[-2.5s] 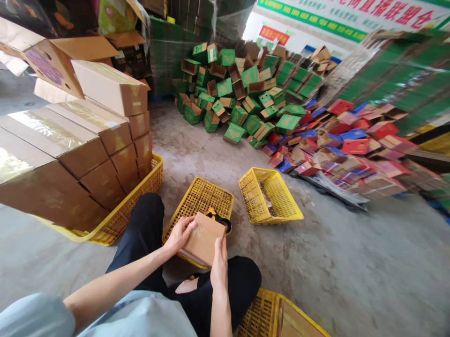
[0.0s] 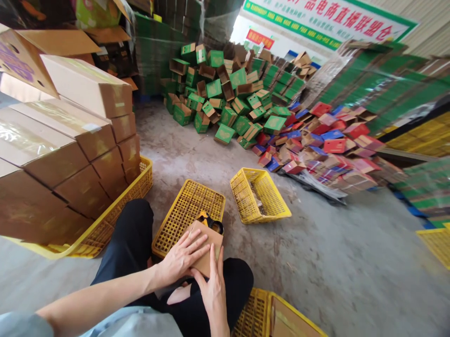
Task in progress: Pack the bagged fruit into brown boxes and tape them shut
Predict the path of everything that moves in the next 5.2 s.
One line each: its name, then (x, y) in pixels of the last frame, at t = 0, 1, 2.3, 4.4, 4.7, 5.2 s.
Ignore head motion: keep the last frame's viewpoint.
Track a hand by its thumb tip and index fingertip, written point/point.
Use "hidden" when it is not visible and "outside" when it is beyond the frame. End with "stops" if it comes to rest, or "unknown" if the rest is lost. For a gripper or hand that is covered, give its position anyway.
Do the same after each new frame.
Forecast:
taped brown cardboard box: (204, 248) (201, 245) (206, 255) (190, 245) stops
left hand: (199, 272)/(211, 244) (183, 264)/(192, 246) (187, 240)/(186, 243) (168, 241)/(171, 227) (179, 249)/(179, 228) (184, 281)/(197, 255)
right hand: (195, 266)/(213, 245) (184, 267)/(192, 249) (195, 260)/(210, 242) (181, 246)/(186, 233) (200, 259)/(211, 246) (200, 258)/(210, 247)

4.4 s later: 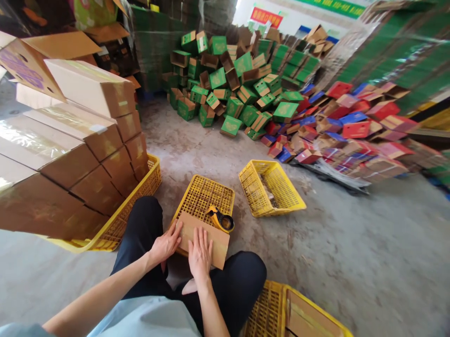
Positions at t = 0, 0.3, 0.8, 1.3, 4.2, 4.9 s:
taped brown cardboard box: (201, 241) (200, 240) (198, 239) (199, 238) (198, 241) (214, 248)
left hand: (179, 236)/(181, 222) (190, 244)/(189, 224) (197, 275)/(208, 250) (173, 251)/(183, 229) (178, 221)/(181, 224) (202, 233)/(203, 235)
right hand: (192, 241)/(196, 228) (212, 253)/(222, 241) (211, 253)/(221, 242) (207, 251)/(218, 242) (228, 247)/(221, 244) unknown

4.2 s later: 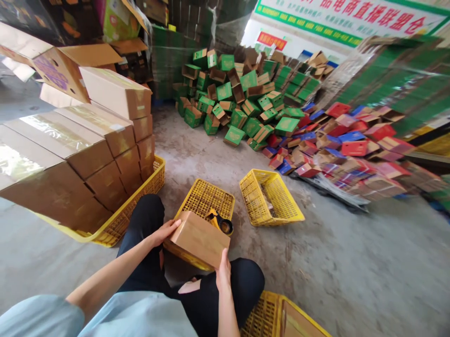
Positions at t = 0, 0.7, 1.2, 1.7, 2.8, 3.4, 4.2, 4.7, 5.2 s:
taped brown cardboard box: (198, 242) (215, 246) (219, 250) (221, 248) (223, 248) (224, 249) (222, 252) (221, 258) (201, 241)
left hand: (181, 219)/(183, 224) (204, 231)/(204, 235) (216, 242)/(214, 222) (222, 232)/(218, 227) (222, 235)/(218, 221) (220, 240)/(217, 221) (207, 247)/(203, 241) (202, 243)/(195, 246) (180, 224)/(178, 225)

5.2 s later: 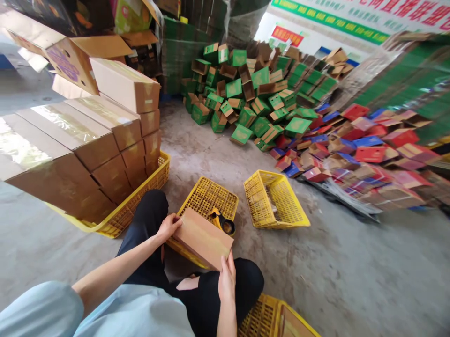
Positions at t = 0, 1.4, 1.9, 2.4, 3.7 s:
left hand: (182, 222)/(180, 222) (187, 252)/(199, 231) (180, 255)/(194, 235) (189, 244)/(196, 234) (193, 227)/(188, 210)
right hand: (224, 255)/(229, 248) (200, 251)/(209, 240) (191, 246)/(196, 233) (201, 240)/(207, 228) (227, 245)/(216, 245)

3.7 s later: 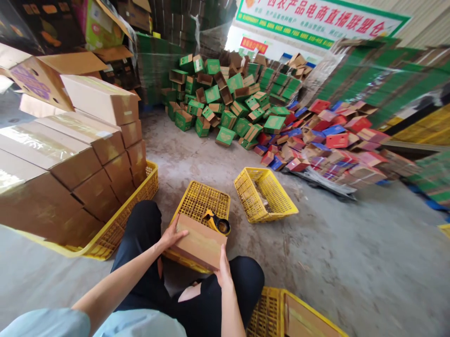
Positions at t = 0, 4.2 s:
left hand: (188, 231)/(181, 215) (178, 225)/(176, 224)
right hand: (223, 243)/(213, 245) (219, 248)/(223, 242)

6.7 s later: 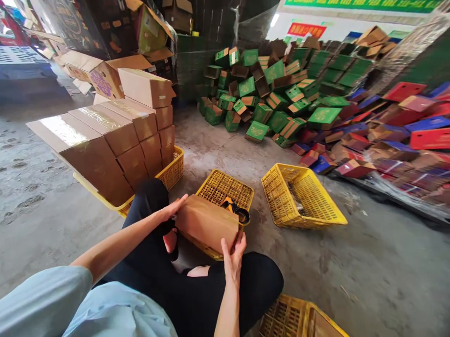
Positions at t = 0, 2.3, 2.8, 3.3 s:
taped brown cardboard box: (206, 225) (191, 194) (150, 126) (121, 93)

